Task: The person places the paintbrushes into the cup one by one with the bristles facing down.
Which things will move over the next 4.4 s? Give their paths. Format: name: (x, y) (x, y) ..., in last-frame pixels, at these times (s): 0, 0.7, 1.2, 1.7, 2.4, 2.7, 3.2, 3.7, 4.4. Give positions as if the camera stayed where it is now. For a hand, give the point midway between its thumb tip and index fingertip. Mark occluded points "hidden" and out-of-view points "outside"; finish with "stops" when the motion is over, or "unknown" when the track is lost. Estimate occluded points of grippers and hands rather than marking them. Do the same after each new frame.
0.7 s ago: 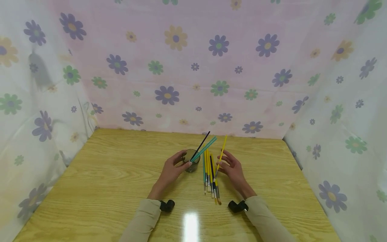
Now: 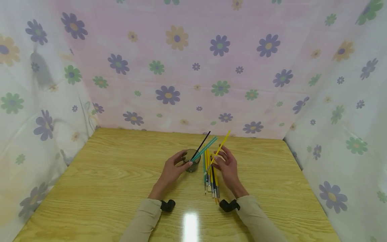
thin yellow paintbrush: (218, 152) (215, 145) (212, 147) (209, 148) (207, 150) (205, 152) stops
right hand: (213, 150) (209, 145) (206, 147) (203, 147) (201, 150) (201, 152) (204, 156) (211, 167) (215, 171)

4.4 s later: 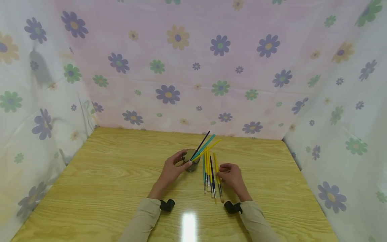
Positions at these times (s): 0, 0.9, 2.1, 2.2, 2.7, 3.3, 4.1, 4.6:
thick yellow paintbrush: (218, 177) (221, 176) (225, 169) (225, 167) (223, 163) (223, 154) (218, 146) (213, 148)
right hand: (214, 171) (215, 170) (222, 163) (222, 162) (220, 157) (219, 152) (213, 145) (208, 147)

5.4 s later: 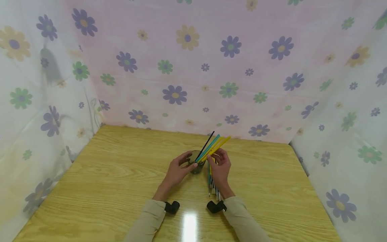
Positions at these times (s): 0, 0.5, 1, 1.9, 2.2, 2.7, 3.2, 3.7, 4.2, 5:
right hand: (206, 152) (205, 153) (212, 152) (214, 170) (214, 172) (215, 171) (216, 174) (216, 173) (218, 171) (217, 168)

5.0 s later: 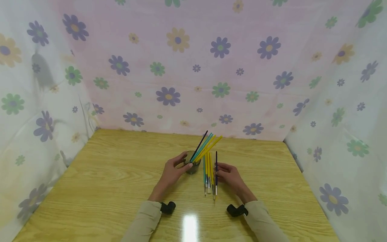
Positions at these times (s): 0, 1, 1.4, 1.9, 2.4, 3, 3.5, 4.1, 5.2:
dark navy paintbrush: (216, 175) (219, 162) (218, 156) (217, 149) (211, 150) (207, 149) stops
right hand: (213, 168) (217, 156) (216, 151) (215, 146) (208, 148) (204, 148) (203, 150) (201, 152) (211, 159)

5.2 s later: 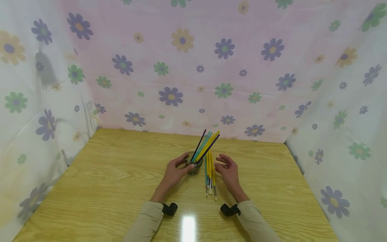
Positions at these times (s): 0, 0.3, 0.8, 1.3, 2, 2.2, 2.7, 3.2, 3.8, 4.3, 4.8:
long yellow paintbrush with pale bristles: (214, 177) (214, 177) (214, 177) (214, 178) (217, 179) (218, 179) (219, 178) (221, 177) (223, 175) (221, 170) (221, 160)
right hand: (213, 159) (214, 164) (212, 168) (211, 171) (212, 174) (213, 174) (214, 172) (216, 171) (220, 168) (219, 163) (217, 157)

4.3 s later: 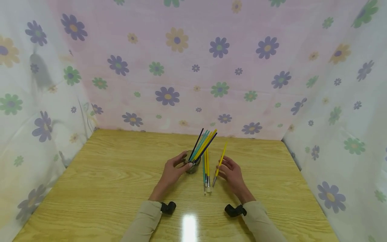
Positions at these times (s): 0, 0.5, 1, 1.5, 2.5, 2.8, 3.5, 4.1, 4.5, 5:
long yellow paintbrush with pale bristles: (219, 168) (219, 158) (220, 150) (215, 146) (206, 149) stops
right hand: (217, 161) (214, 156) (214, 150) (209, 145) (200, 150) (199, 151) (197, 152) (204, 161) (204, 165) (207, 165)

